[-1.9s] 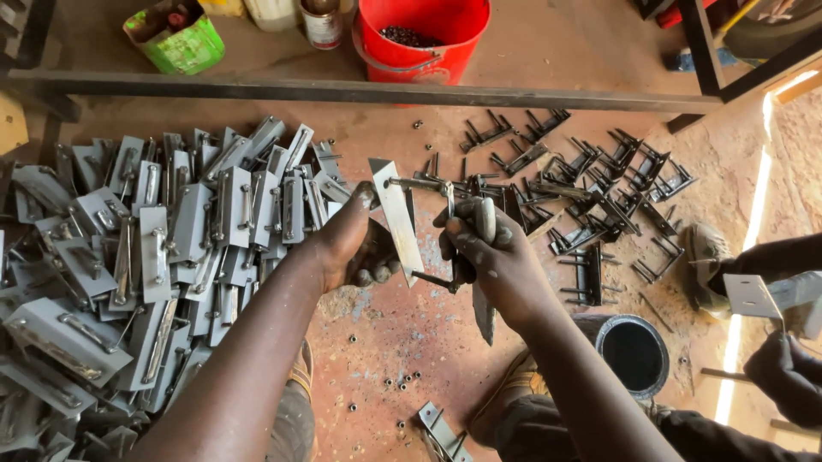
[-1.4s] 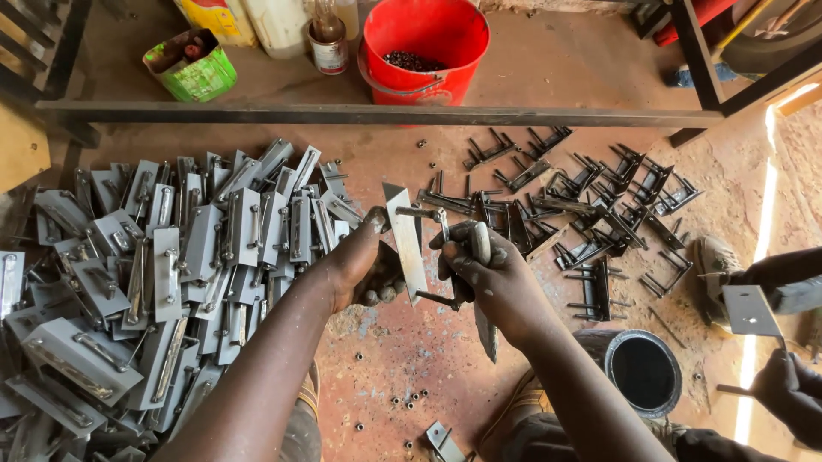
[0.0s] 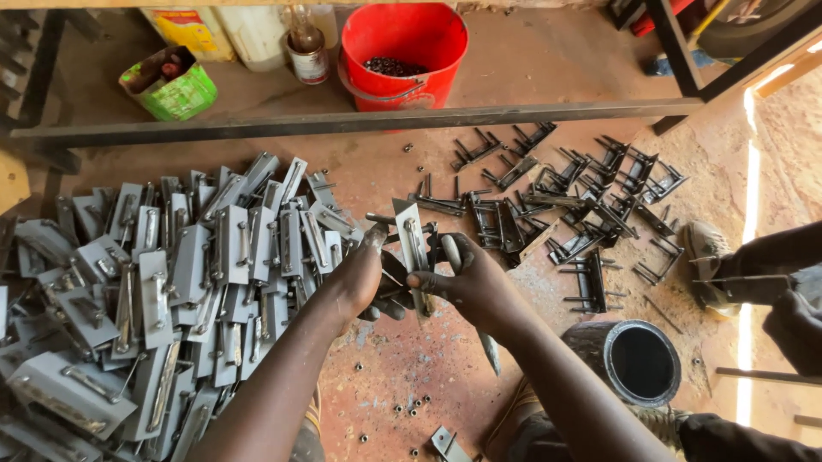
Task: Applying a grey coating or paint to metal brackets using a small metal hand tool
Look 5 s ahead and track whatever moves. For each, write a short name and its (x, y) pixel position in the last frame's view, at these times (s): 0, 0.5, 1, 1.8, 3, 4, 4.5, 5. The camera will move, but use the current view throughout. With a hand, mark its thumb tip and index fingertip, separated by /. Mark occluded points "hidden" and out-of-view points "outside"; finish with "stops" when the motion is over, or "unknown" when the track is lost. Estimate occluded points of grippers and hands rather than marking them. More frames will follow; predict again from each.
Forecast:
grey painted metal bracket: (415, 259) (433, 252) (400, 258) (399, 260) (415, 264) (425, 299) (435, 323) (156, 405)
slim grey hand tool: (471, 304) (478, 300) (466, 306) (478, 302) (484, 299) (483, 320) (525, 334) (214, 375)
left hand: (384, 218)/(418, 273) (408, 235)/(428, 281) (421, 267)/(396, 283) (388, 281)/(379, 275) (411, 264)/(399, 286) (397, 327)/(397, 323) (405, 288)/(413, 295) (75, 420)/(83, 383)
right hand: (400, 282)/(426, 255) (425, 265)/(439, 251) (415, 270)/(429, 255) (429, 259)/(440, 255) (433, 248)/(441, 250) (422, 298)/(433, 289) (479, 291)/(476, 288) (213, 426)/(198, 346)

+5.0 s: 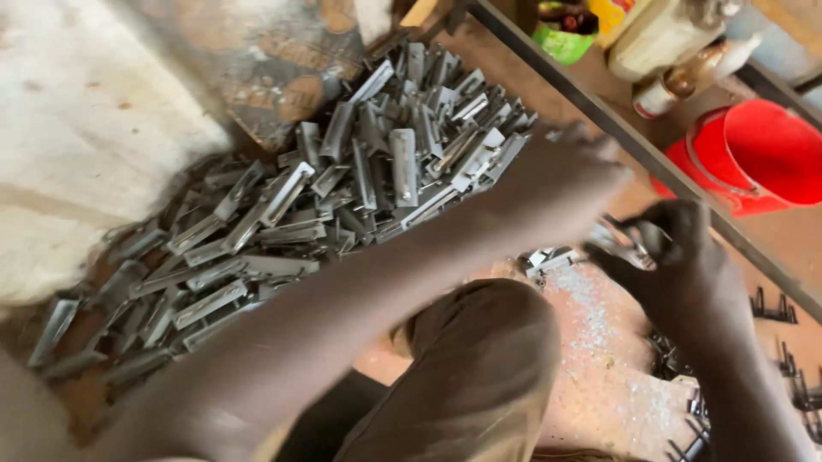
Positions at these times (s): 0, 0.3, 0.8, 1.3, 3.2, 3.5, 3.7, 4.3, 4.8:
grey painted metal bracket: (601, 231) (362, 212) (213, 281) hidden hidden hidden hidden hidden hidden
slim grey hand tool: (637, 246) (394, 206) (332, 244) hidden hidden (608, 362) (569, 386) hidden hidden
dark metal bracket with bolts: hidden hidden hidden hidden (684, 292) (676, 298) (641, 314) (620, 331) (643, 331)
narrow dark metal bracket with bolts: (653, 272) (653, 272) (653, 272) (653, 272) (653, 272) (652, 255) stops
left hand: (584, 202)/(604, 190) (347, 233)/(354, 212) (234, 303)/(242, 291) (140, 366)/(126, 361) unknown
right hand: (594, 267)/(645, 225) (389, 233)/(400, 156) (327, 270)/(322, 225) unknown

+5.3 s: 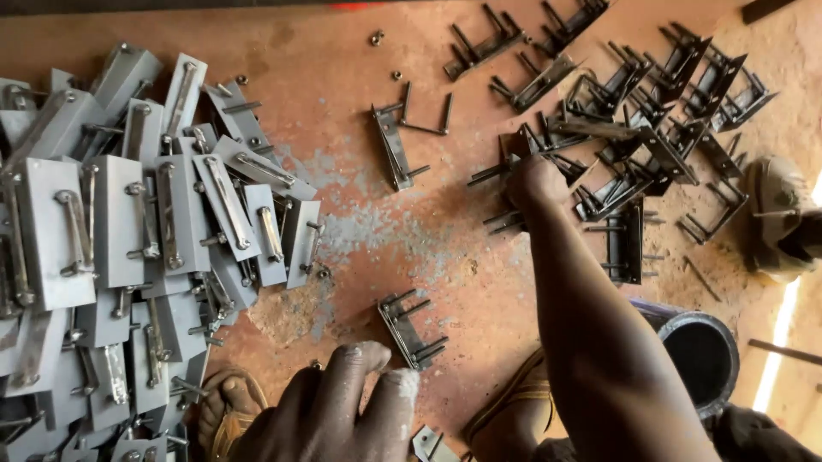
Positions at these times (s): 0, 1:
dark metal angle bracket with bolts: (516, 173) (438, 338)
left hand: (389, 406)/(399, 366) (354, 429)/(331, 391)
right hand: (516, 180)/(526, 178) (421, 349)/(415, 346)

